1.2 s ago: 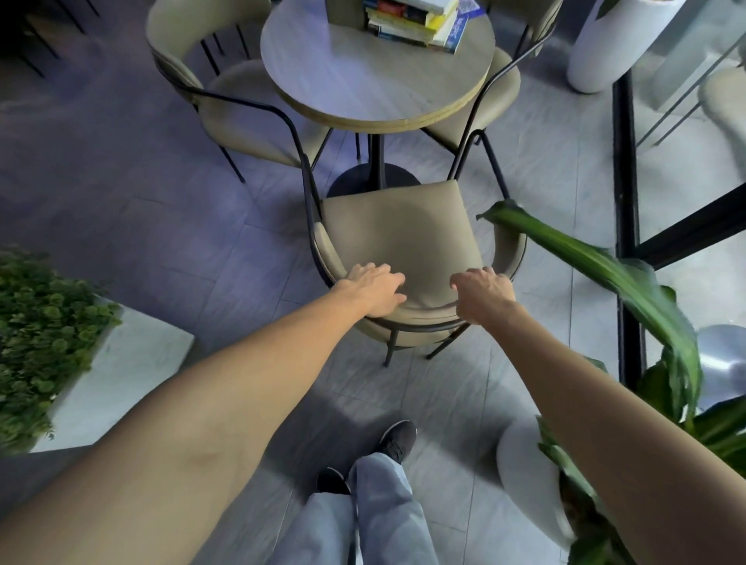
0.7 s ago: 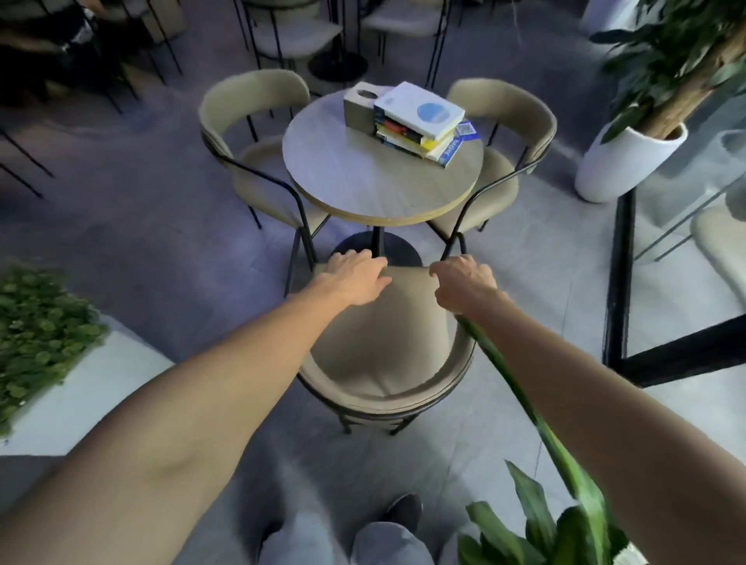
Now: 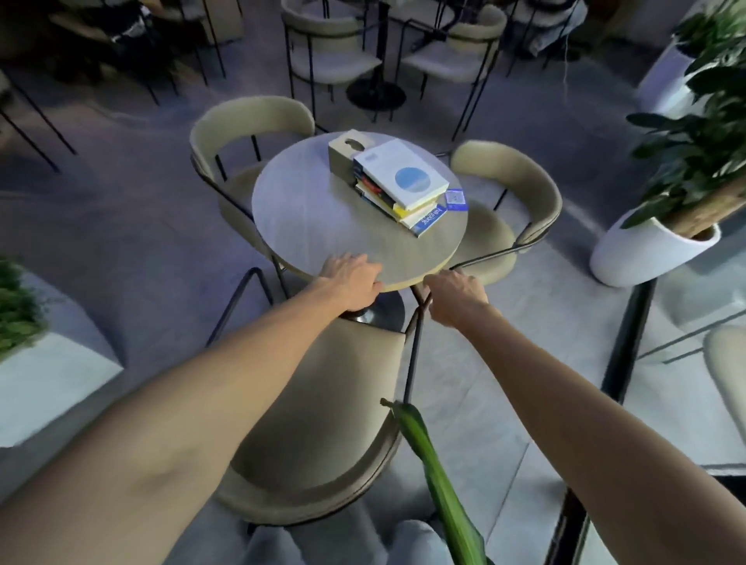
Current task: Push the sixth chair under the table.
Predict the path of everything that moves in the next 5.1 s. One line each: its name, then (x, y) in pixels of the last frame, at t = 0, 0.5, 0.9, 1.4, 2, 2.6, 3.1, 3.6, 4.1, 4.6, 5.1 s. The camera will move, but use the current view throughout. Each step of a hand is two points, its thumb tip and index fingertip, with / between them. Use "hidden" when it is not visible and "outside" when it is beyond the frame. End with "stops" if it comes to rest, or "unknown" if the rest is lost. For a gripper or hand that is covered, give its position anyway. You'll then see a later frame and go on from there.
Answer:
left hand: (381, 278)/(372, 274) (501, 236)/(492, 229) (528, 184)/(518, 178) (527, 144)/(513, 142) (509, 154)/(494, 156) (545, 176)/(534, 185) (559, 193)/(547, 196) (570, 199)/(553, 197) (577, 208)/(560, 206) (580, 211)/(564, 209) (581, 213)/(565, 211)
right hand: (438, 300)/(429, 284) (537, 258)/(526, 245) (558, 201)/(547, 195) (556, 144)/(544, 140) (522, 128)/(509, 125) (520, 134)/(515, 145) (523, 152)/(521, 166) (533, 156)/(531, 166) (543, 159)/(540, 171) (545, 163)/(544, 173) (548, 165)/(545, 175)

